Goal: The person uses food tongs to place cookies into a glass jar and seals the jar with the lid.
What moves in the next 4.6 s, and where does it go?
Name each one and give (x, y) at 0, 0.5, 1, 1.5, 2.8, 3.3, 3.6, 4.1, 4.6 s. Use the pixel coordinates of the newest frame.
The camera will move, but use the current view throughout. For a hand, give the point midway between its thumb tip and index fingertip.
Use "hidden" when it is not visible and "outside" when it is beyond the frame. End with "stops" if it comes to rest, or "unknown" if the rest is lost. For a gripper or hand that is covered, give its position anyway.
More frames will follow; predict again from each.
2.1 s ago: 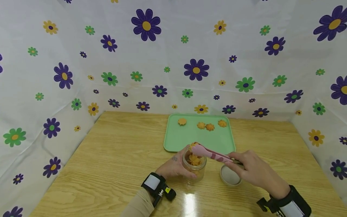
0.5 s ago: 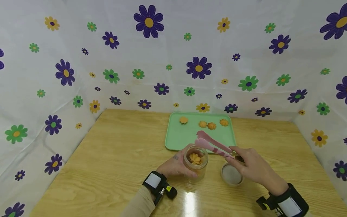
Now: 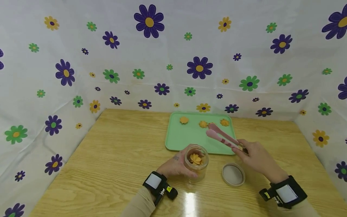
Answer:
pink food tongs: (224, 138) (229, 131) (226, 129) (223, 129) (222, 131) stops
flower-shaped cookie: (212, 126) (212, 126) (212, 126) (212, 126) (214, 125) (215, 125) (215, 124) (214, 124) (196, 132)
right hand: (224, 143) (227, 137) (223, 133) (220, 135) (220, 139) (221, 139) (220, 139) (221, 140) (218, 141)

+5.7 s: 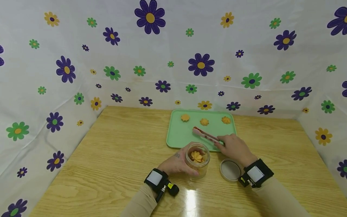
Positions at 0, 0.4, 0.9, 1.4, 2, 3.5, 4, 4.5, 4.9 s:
pink food tongs: (209, 137) (210, 136) (212, 134) (216, 133) (219, 135) (216, 154) stops
flower-shaped cookie: (197, 130) (197, 130) (199, 127) (203, 124) (205, 126) (196, 144) (196, 146) (194, 147) (192, 150)
right hand: (207, 141) (209, 142) (212, 140) (217, 140) (220, 143) (217, 158) stops

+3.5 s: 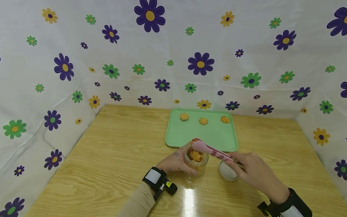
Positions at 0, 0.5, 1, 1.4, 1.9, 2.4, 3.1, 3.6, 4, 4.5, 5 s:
pink food tongs: (215, 153) (215, 155) (214, 155) (214, 154) (214, 155) (215, 144) (207, 131) (205, 127) (203, 126) (199, 123) (195, 121)
flower-shaped cookie: (195, 143) (195, 146) (193, 147) (191, 149) (194, 155) stops
right hand: (216, 158) (216, 160) (215, 159) (214, 158) (214, 159) (215, 150) (207, 136) (205, 131) (203, 129) (199, 126) (195, 125)

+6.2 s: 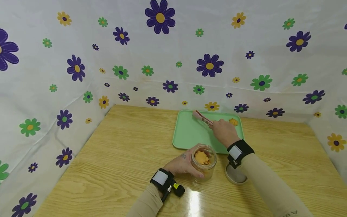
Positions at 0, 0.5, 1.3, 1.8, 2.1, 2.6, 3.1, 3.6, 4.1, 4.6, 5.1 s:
pink food tongs: (205, 119) (207, 123) (215, 128) (219, 131) (222, 135) (227, 140) (229, 146) (229, 157) (227, 163) stops
flower-shaped cookie: (196, 114) (196, 116) (201, 120) (203, 121) (205, 123) (208, 127) (207, 132) (203, 143) (201, 151) (200, 153) (199, 155)
right hand: (205, 127) (207, 131) (217, 137) (220, 140) (223, 144) (229, 151) (232, 157) (232, 167) (233, 172) (232, 173) (231, 173)

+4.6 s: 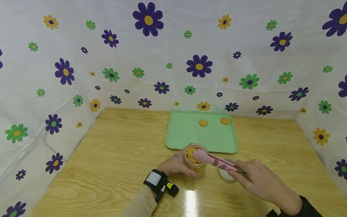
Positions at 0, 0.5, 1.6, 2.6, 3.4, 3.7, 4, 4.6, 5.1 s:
pink food tongs: (217, 162) (216, 162) (226, 137) (238, 129) (235, 125) (235, 125) (234, 125) (226, 131) (225, 132)
flower-shaped cookie: (224, 121) (224, 121) (224, 121) (224, 121) (224, 121) (225, 121) (224, 121) (215, 125) (214, 126)
right hand: (223, 170) (221, 171) (225, 145) (235, 135) (232, 133) (232, 133) (230, 132) (223, 135) (224, 139)

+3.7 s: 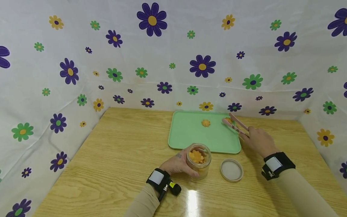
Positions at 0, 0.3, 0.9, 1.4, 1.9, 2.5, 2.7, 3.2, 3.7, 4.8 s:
pink food tongs: (237, 125) (237, 126) (228, 131) (228, 132) (230, 130) (225, 131) (224, 131) (224, 133) (226, 133) (228, 138)
flower-shaped cookie: (228, 121) (227, 121) (218, 125) (217, 126) (213, 126) (213, 126) (213, 126) (213, 126) (213, 126) (209, 131)
right hand: (235, 133) (233, 132) (226, 135) (227, 140) (229, 137) (223, 138) (223, 138) (224, 140) (226, 141) (228, 145)

